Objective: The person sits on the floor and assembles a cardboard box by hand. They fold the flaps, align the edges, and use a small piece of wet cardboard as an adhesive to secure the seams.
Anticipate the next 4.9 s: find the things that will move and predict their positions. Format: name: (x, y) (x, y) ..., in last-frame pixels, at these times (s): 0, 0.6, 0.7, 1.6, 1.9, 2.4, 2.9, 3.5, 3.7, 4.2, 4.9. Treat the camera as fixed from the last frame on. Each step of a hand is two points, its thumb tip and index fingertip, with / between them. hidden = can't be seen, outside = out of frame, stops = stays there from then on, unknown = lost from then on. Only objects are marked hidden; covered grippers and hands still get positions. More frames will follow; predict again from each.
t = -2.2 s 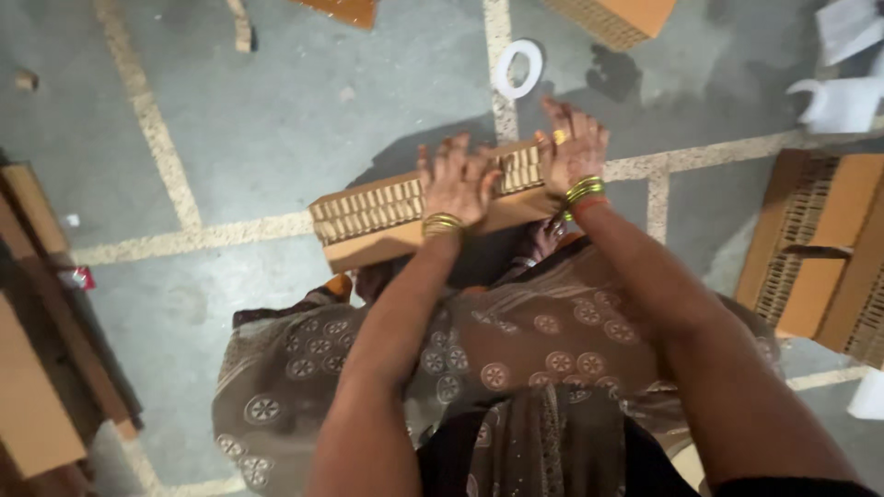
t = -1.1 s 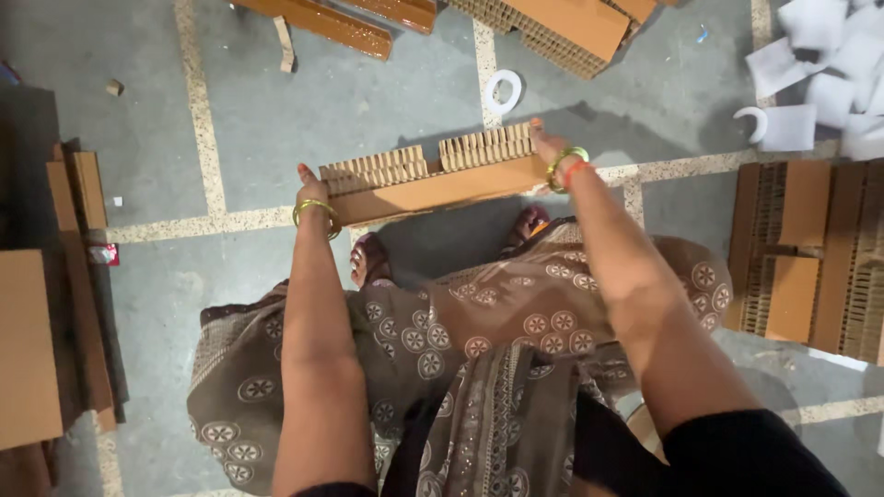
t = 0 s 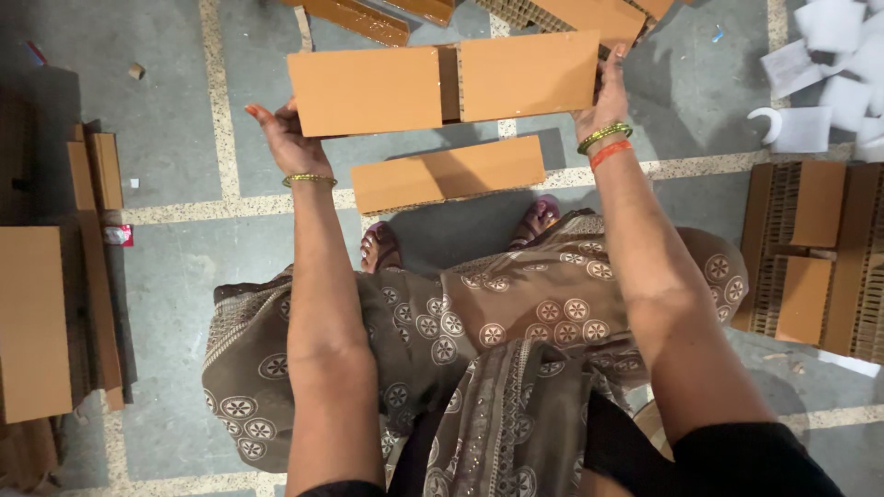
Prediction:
notched honeycomb cardboard assembly: (446, 84) (443, 83) (443, 82) (428, 89) (427, 91) (436, 89) (469, 71) (500, 62) (507, 56) (515, 51) (515, 50)
left hand: (247, 114)/(299, 105) (239, 117)/(286, 114) (239, 117)/(286, 115) (230, 132)/(276, 142) (232, 136)/(273, 142) (238, 128)/(278, 124) (242, 85)/(298, 88) (246, 72)/(310, 87) (249, 70)/(312, 86) (250, 61)/(315, 78) (251, 61)/(316, 77)
right hand: (624, 50)/(591, 58) (624, 45)/(589, 49) (624, 45)/(590, 48) (617, 44)/(581, 56) (610, 47)/(584, 60) (618, 48)/(589, 58) (650, 49)/(615, 51) (684, 40)/(651, 28) (689, 39)/(654, 25) (695, 38)/(659, 21) (690, 39)/(654, 26)

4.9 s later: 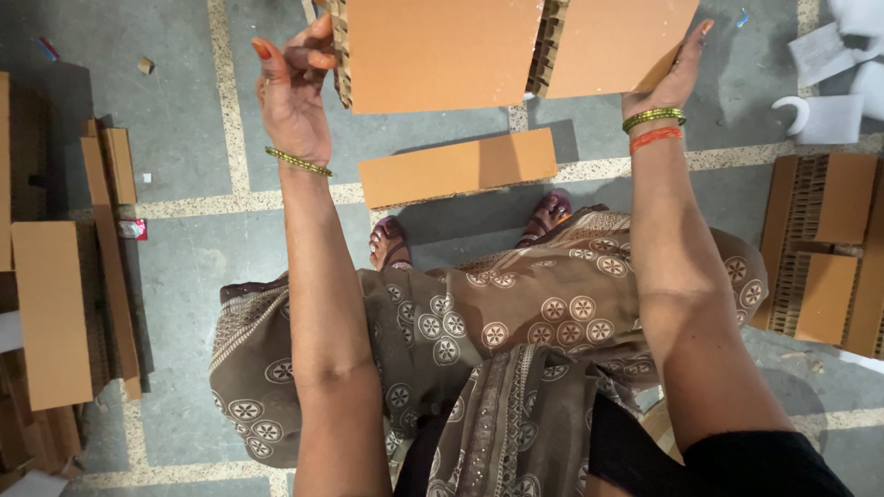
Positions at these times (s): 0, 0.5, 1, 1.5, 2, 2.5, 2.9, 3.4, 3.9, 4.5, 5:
notched honeycomb cardboard assembly: (525, 44) (523, 46) (487, 54) (486, 52) (467, 61) (457, 110) (463, 163) (458, 160) (454, 187) (448, 193) (449, 196)
left hand: (257, 58)/(322, 73) (276, 52)/(322, 58) (258, 57)/(299, 49) (259, 57)/(286, 50) (256, 63)/(284, 57) (310, 101)/(320, 111) (337, 148)/(344, 165) (336, 144)/(345, 158) (427, 150)/(416, 129) (425, 172)/(424, 164) (426, 172)/(424, 156)
right hand: (709, 30)/(671, 18) (705, 33)/(667, 19) (705, 20)/(664, 2) (714, 12)/outside (681, 10)/(648, 9) (600, 52)/(600, 53) (572, 93)/(572, 115) (561, 112)/(574, 126) (459, 151)/(463, 116) (441, 179)/(427, 143) (442, 178)/(426, 142)

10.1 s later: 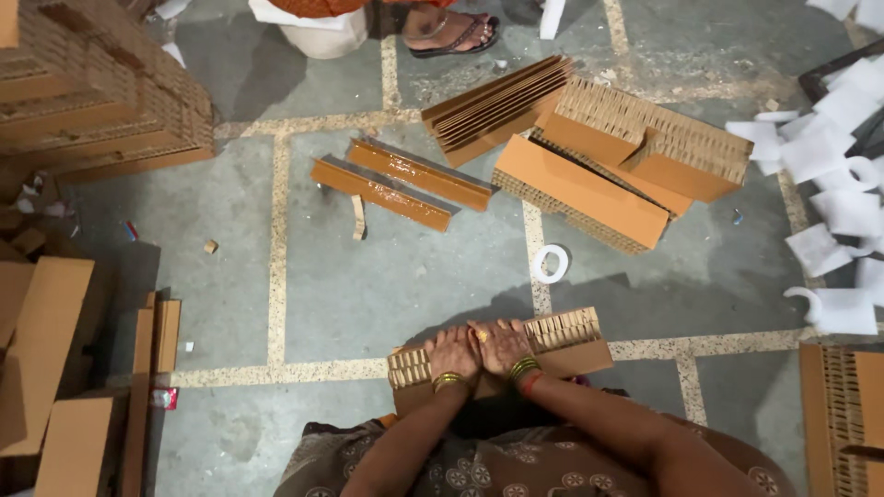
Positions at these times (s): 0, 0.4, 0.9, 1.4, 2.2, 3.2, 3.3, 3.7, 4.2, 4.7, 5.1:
left hand: (472, 337)/(466, 334) (472, 344)/(465, 332) (429, 363)/(421, 349) (431, 374)/(427, 357) (430, 360)/(426, 353) (429, 353)/(424, 350) (428, 353)/(422, 351) (426, 353)/(421, 350) (428, 354)/(423, 352) (429, 356)/(425, 352) (431, 362)/(426, 350)
right hand: (481, 341)/(471, 321) (481, 346)/(473, 325) (454, 379)/(442, 350) (444, 393)/(426, 366) (487, 359)/(481, 329) (482, 354)/(479, 327) (481, 353)/(479, 327) (480, 353)/(476, 326) (476, 352)/(475, 327) (475, 349)/(473, 323) (472, 322)/(464, 295)

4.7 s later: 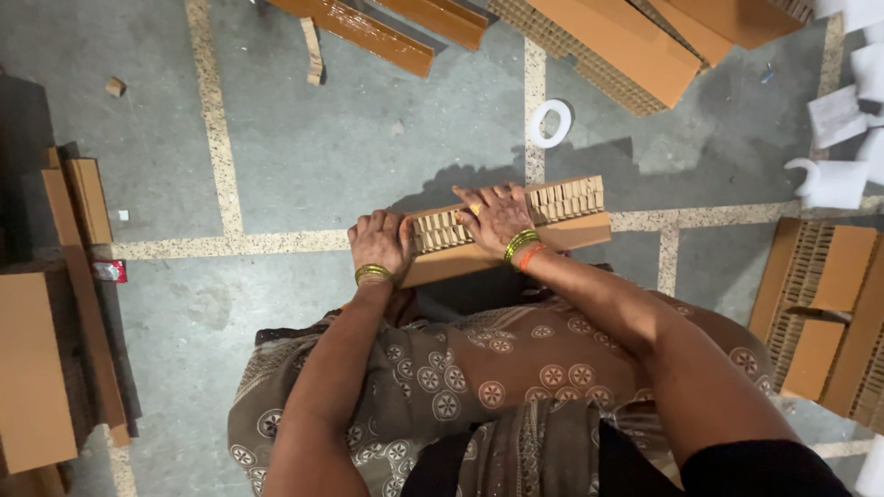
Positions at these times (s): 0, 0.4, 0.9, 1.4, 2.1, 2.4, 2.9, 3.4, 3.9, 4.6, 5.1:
notched honeycomb cardboard assembly: (489, 232) (488, 238) (487, 232) (487, 227) (487, 230) (485, 236) (480, 225) (476, 219) (478, 220) (482, 219) (485, 216)
left hand: (406, 223)/(400, 218) (408, 229)/(402, 216) (404, 237)/(401, 225) (404, 239)/(401, 223) (405, 236)/(402, 226) (405, 233)/(400, 224) (398, 215)/(387, 203) (400, 277)/(383, 234) (382, 266)/(379, 236) (389, 263)/(384, 236) (388, 266)/(382, 230)
right hand: (460, 216)/(458, 187) (455, 184)/(447, 152) (406, 115)/(394, 84) (391, 89)/(385, 68) (425, 117)/(418, 73) (451, 107)/(448, 96) (472, 138)/(447, 135) (429, 207)/(405, 205) (423, 247)/(400, 227) (414, 257)/(398, 230) (419, 235)/(386, 225)

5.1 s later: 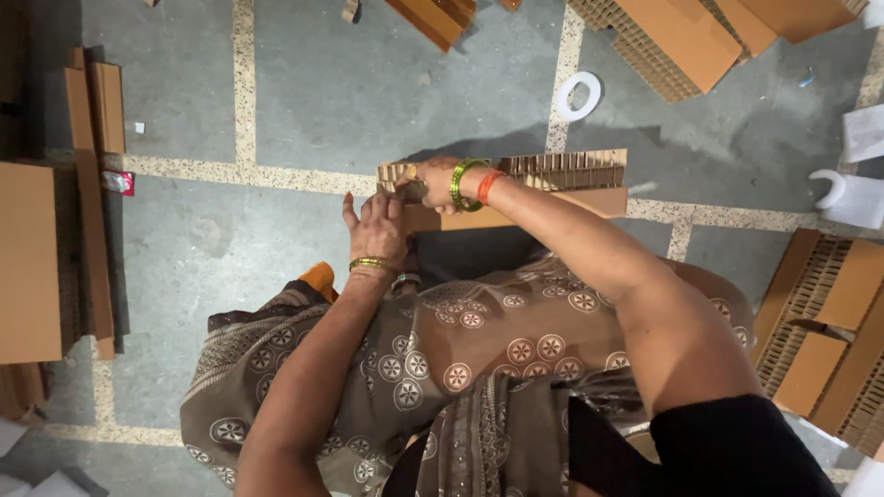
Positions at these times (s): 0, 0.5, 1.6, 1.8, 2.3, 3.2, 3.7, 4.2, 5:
notched honeycomb cardboard assembly: (501, 191) (498, 186) (498, 187) (500, 190) (501, 193) (501, 188) (500, 198) (494, 173) (489, 192)
left hand: (394, 228)/(393, 189) (399, 229)/(391, 192) (396, 224)/(388, 194) (398, 225)/(392, 192) (389, 216)/(394, 189) (389, 218)/(392, 190) (395, 189)/(383, 178) (371, 155)/(373, 169) (371, 230)/(366, 201)
right hand: (429, 200)/(397, 184) (425, 201)/(399, 180) (427, 220)/(424, 206) (438, 218)/(428, 200) (457, 216)/(440, 194) (571, 199)/(553, 179) (616, 183)/(613, 146) (610, 181)/(605, 144) (600, 227)/(614, 218)

